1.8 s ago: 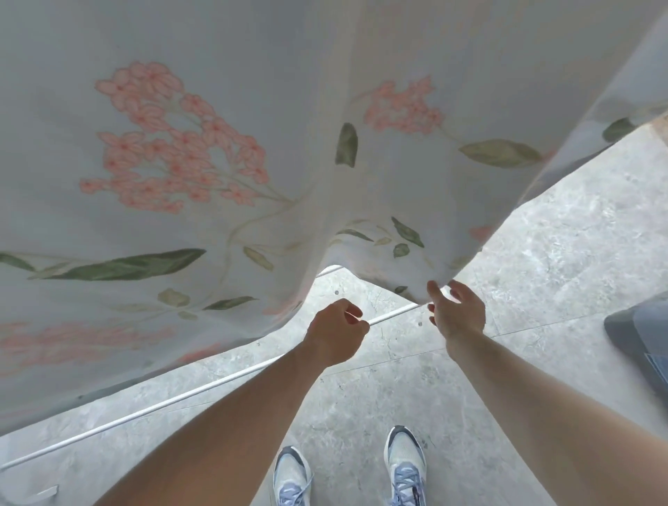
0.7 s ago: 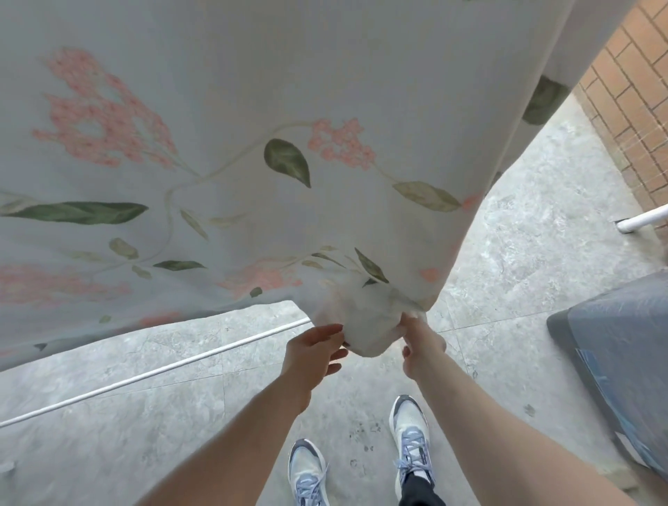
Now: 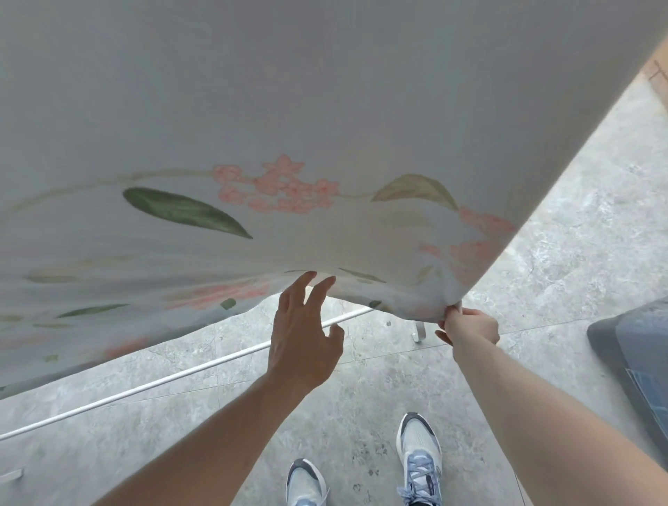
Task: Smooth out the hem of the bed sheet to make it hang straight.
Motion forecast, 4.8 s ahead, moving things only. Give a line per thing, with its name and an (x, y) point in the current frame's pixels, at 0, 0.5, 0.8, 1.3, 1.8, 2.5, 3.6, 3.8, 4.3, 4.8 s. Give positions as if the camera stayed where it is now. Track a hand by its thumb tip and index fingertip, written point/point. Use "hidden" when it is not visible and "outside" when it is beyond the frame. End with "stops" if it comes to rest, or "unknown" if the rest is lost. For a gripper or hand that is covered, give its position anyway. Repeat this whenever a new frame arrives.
white floral bed sheet: (292, 146) outside outside outside outside outside outside outside outside outside
left hand: (334, 323)/(331, 274) (328, 366)/(317, 279) unknown
right hand: (454, 302)/(450, 312) (437, 305)/(452, 251) unknown

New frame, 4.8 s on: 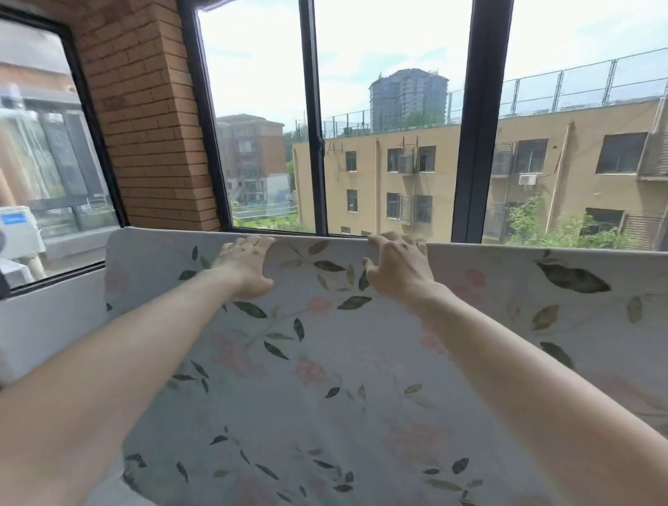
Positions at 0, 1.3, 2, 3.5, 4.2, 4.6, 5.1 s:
white floral bed sheet: (355, 376) (250, 321) (232, 330) (245, 332) (257, 328) (267, 333) (292, 325)
left hand: (271, 280)/(272, 238) (108, 231)/(120, 237) (107, 238)/(109, 243) (144, 237)/(152, 232) (224, 252)/(242, 223) (228, 260)/(242, 233) (286, 258)/(305, 227)
right hand: (366, 259)/(371, 240) (190, 236)/(198, 237) (175, 231)/(196, 244) (210, 225)/(224, 235) (272, 243)/(291, 222) (307, 223)/(333, 206) (348, 241)/(371, 218)

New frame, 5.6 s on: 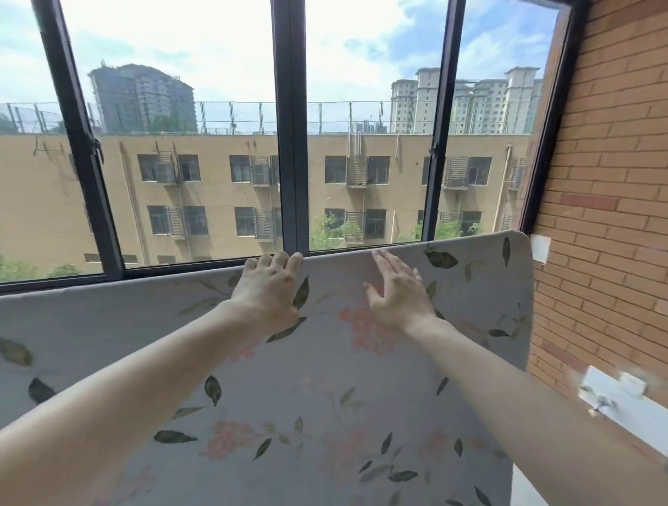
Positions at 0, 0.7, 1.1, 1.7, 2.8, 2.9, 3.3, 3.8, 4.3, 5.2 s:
white floral bed sheet: (292, 386) (253, 386) (167, 446) outside (332, 449) (332, 449) (332, 449) (332, 449) (451, 320) (451, 317)
left hand: (293, 304)/(298, 254) (181, 305)/(167, 290) (72, 348)/(74, 280) outside outside/(448, 467) outside/(488, 459) (547, 396)/(558, 361) (510, 263)/(509, 229) (491, 258)/(487, 243) (507, 264)/(504, 234)
right hand: (367, 281)/(376, 248) (341, 266)/(349, 252) (161, 310)/(166, 274) (120, 315)/(154, 273) outside/(545, 480) outside/(585, 483) (628, 434)/(629, 399) (585, 307)/(585, 290) (533, 261)/(532, 262) (551, 276)/(549, 262)

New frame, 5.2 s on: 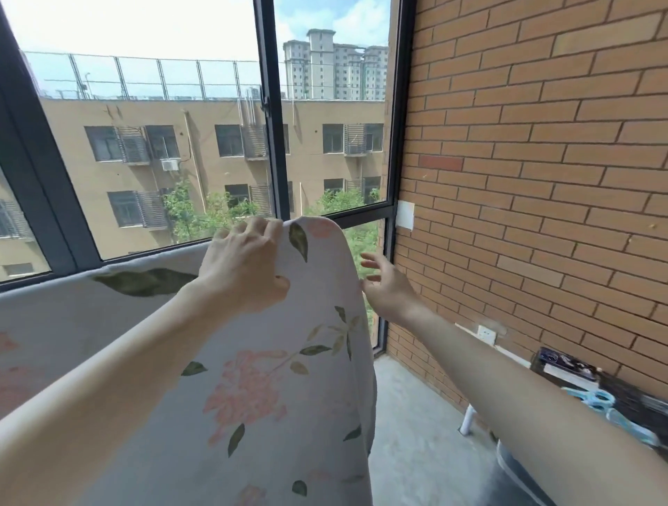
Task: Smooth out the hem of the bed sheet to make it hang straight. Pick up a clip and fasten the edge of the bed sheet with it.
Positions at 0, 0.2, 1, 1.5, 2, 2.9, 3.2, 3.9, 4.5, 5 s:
white floral bed sheet: (198, 381) (177, 439) stops
large light blue clip: (629, 429) (629, 429) (629, 429) (629, 429) (619, 427) (591, 449) (519, 397) (304, 407) (255, 445) (331, 355)
large light blue clip: (592, 400) (592, 400) (592, 400) (592, 400) (587, 399) (538, 399) (471, 422) outside outside outside
left hand: (282, 275)/(280, 226) (350, 298)/(352, 248) (595, 421)/(586, 393) (591, 399)/(583, 387) (584, 409)/(577, 410) (544, 395)/(535, 398) (467, 401)/(462, 405) (222, 471)/(177, 426) outside/(75, 426) (141, 445)/(149, 365)
right hand: (359, 275)/(362, 253) (409, 320)/(406, 292) outside/(658, 413) (649, 425)/(647, 412) (609, 419)/(617, 418) (599, 433)/(598, 436) (522, 379)/(526, 385) (308, 371)/(310, 387) (240, 496)/(233, 391) (320, 309)/(338, 335)

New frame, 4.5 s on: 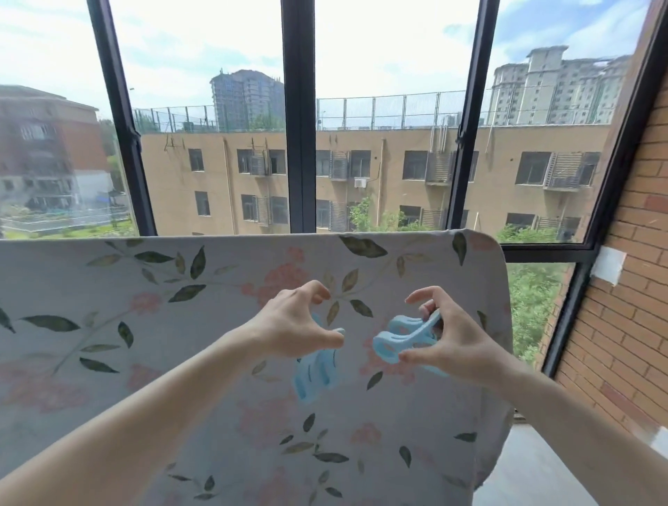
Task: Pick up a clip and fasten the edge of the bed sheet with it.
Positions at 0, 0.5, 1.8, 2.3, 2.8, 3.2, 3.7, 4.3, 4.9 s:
large light blue clip: (409, 340) (470, 313) (505, 228) (518, 220) (531, 223) (517, 241) (511, 244) (524, 238) (524, 238)
large light blue clip: (316, 365) (340, 345) (406, 298) (408, 300) (407, 301) (409, 301) (405, 301) (410, 303) (338, 294)
left hand: (342, 334)/(333, 295) (363, 307)/(368, 279) (423, 275)/(411, 232) (423, 279)/(412, 233) (424, 280)/(412, 232) (423, 281)/(411, 232) (420, 281)/(409, 232) (424, 283)/(414, 231) (343, 284)/(327, 247)
right hand: (397, 357)/(405, 306) (469, 276)/(477, 303) (530, 215)/(521, 209) (540, 203)/(532, 199) (549, 206)/(543, 203) (528, 224)/(519, 222) (524, 230)/(512, 228) (510, 246)/(521, 212) (392, 268)/(384, 238)

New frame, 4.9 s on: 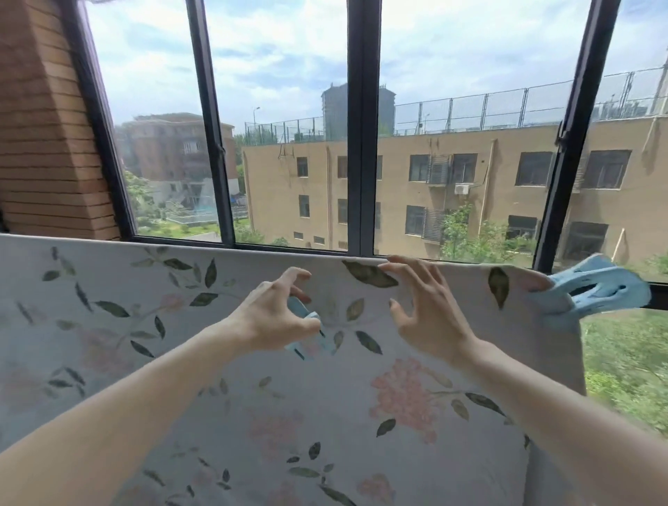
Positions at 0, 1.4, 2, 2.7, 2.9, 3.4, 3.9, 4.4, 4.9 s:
white floral bed sheet: (292, 381) (292, 381) (162, 327) (161, 338) (162, 337) (161, 341) (163, 340) (166, 341) (186, 349)
large light blue clip: (306, 329) outside outside outside outside outside outside outside outside
left hand: (319, 318)/(315, 273) outside outside outside outside outside outside outside outside/(15, 224)
right hand: (392, 305)/(382, 268) (37, 250)/(31, 226) (34, 239)/(54, 246) (22, 242)/(54, 251) (22, 242)/(55, 251) (22, 243)/(55, 252) (24, 244)/(55, 252) (26, 245)/(50, 252) (66, 252)/(85, 238)

